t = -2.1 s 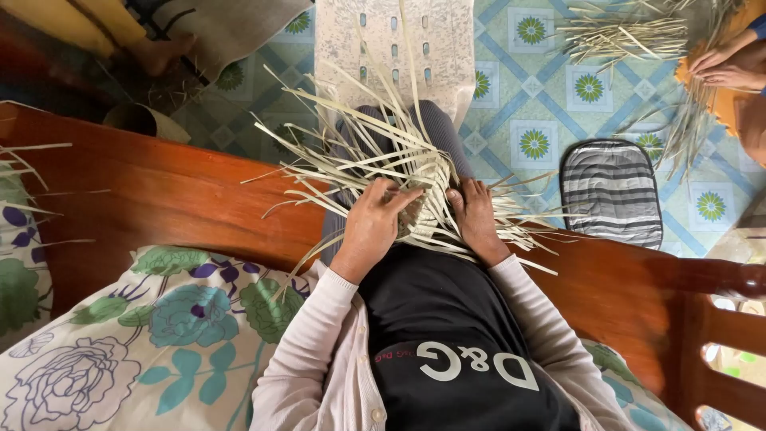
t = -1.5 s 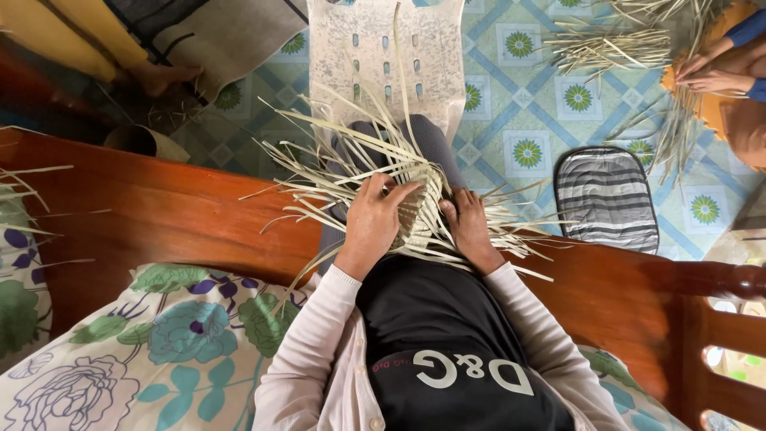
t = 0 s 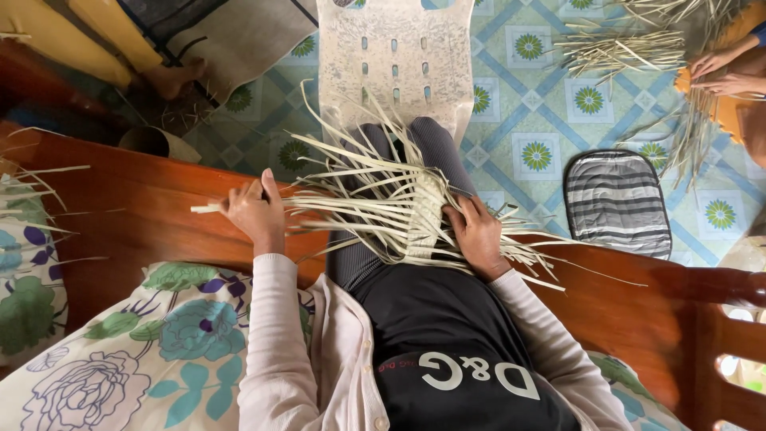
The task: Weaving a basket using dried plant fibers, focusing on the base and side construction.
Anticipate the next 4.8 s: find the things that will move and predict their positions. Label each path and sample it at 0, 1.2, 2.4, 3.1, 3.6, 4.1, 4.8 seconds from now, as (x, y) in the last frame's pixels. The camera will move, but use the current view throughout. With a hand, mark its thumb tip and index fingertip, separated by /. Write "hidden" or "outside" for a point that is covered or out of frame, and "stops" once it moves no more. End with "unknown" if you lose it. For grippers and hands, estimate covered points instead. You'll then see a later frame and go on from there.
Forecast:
left hand: (269, 172)/(269, 194) (399, 192)/(410, 195) (415, 214)/(388, 211) (413, 229)/(392, 220) (414, 225)/(403, 219) (413, 229)/(406, 217) (409, 217)/(407, 213)

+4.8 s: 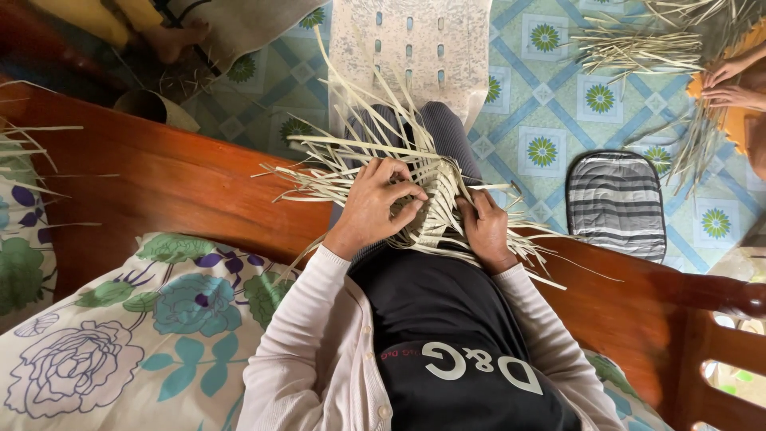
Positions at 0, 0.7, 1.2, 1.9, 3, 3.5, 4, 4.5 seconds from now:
partly woven dried fiber basket: (436, 201) (440, 196) (440, 194) (438, 186) (434, 184) (445, 189) stops
left hand: (420, 202)/(418, 198) (422, 228)/(420, 233) (408, 226)/(402, 235) (418, 217)/(418, 216) (438, 200)/(431, 199) (429, 211)/(426, 204) (435, 202)/(420, 220) (435, 202)/(429, 218)
right hand: (460, 200)/(464, 194) (462, 193)/(472, 187) (464, 190)/(475, 191) (463, 189)/(463, 163) (440, 206)/(438, 202) (445, 211)/(447, 213) (441, 222)/(446, 224) (439, 228)/(442, 228)

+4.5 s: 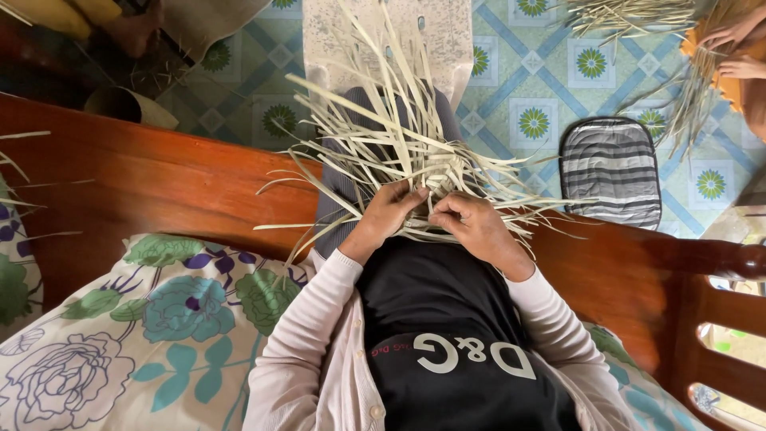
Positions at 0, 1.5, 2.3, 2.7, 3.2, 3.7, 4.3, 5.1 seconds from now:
left hand: (425, 188)/(419, 205) (430, 192)/(421, 209) (437, 199)/(419, 211) (431, 188)/(410, 209) (430, 187)/(418, 210) (431, 194)/(419, 205) (431, 190)/(428, 192) (424, 191)/(413, 206)
right hand: (429, 216)/(432, 217) (442, 196)/(437, 198) (456, 147)/(459, 152) (521, 122)/(539, 107) (433, 183)/(434, 181) (425, 179)/(422, 179) (447, 216)/(442, 209) (436, 223)/(430, 219)

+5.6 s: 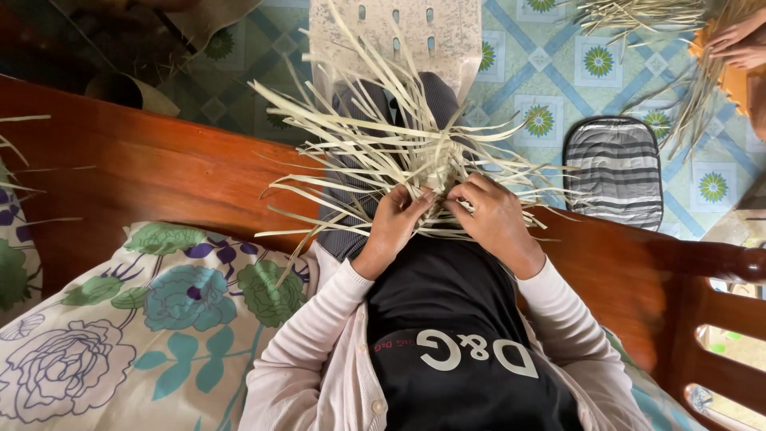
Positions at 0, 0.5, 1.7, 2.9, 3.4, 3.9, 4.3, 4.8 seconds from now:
left hand: (431, 191)/(420, 205) (440, 197)/(434, 198) (429, 195)/(425, 208) (438, 190)/(433, 200) (431, 183)/(427, 193) (444, 191)/(439, 194) (430, 190)/(428, 195) (433, 188)/(434, 189)
right hand: (449, 200)/(453, 200) (449, 189)/(432, 191) (435, 187)/(434, 189) (447, 218)/(451, 220) (509, 207)/(484, 211) (404, 170)/(409, 172) (417, 170)/(417, 167) (445, 197)/(444, 190)

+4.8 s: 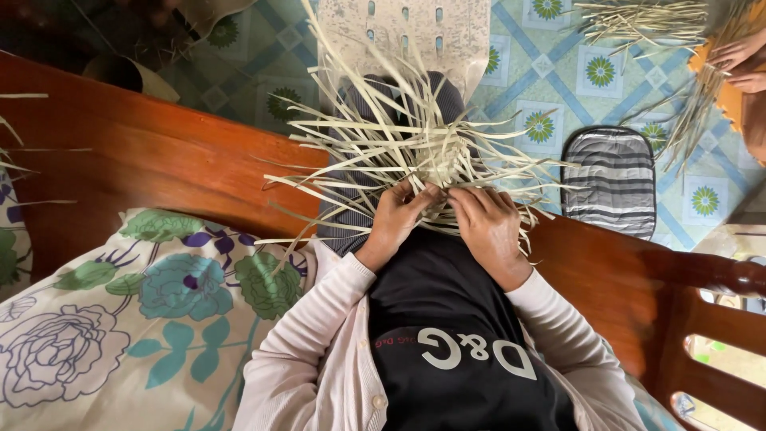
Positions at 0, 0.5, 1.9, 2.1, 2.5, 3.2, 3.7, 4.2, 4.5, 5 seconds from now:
left hand: (438, 187)/(438, 188) (445, 194)/(436, 202) (425, 194)/(426, 201) (430, 195)/(428, 205) (427, 192)/(425, 209) (429, 193)/(423, 192) (438, 192)/(433, 194) (434, 182)/(426, 193) (438, 185)/(427, 200) (431, 195)/(427, 190)
right hand: (450, 196)/(450, 189) (463, 187)/(453, 190) (435, 191)/(422, 186) (424, 188)/(421, 183) (423, 183)/(429, 186) (439, 198)/(440, 197) (458, 206)/(446, 206) (519, 201)/(512, 205) (439, 209)/(431, 207) (443, 208)/(449, 208)

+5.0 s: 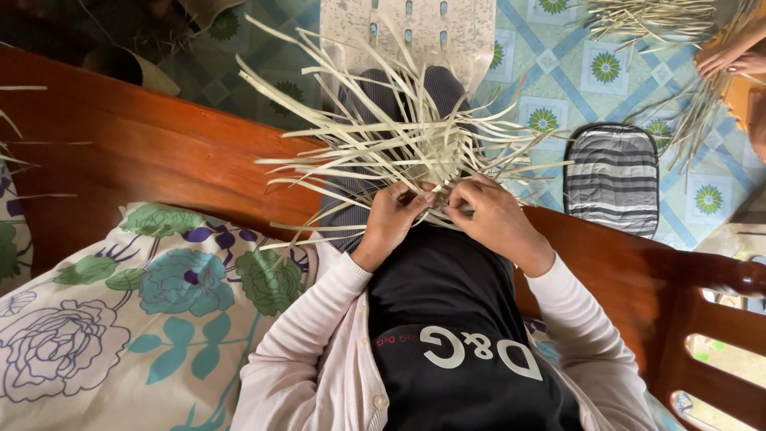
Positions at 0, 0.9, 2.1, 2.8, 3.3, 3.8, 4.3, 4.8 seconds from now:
partly woven dried fiber basket: (443, 162) (443, 162) (429, 154) (437, 155) stops
left hand: (435, 193)/(431, 187) (435, 196)/(427, 205) (384, 159)/(400, 158) (419, 176)/(417, 189) (423, 188)/(420, 191) (428, 198)/(422, 197) (423, 189)/(423, 189) (424, 192)/(423, 191)
right hand: (447, 206)/(454, 206) (664, 112)/(679, 25) (430, 208)/(431, 174) (428, 205)/(431, 171) (430, 202)/(438, 175) (445, 186)/(451, 193) (450, 182)/(449, 179) (422, 179)/(430, 180)

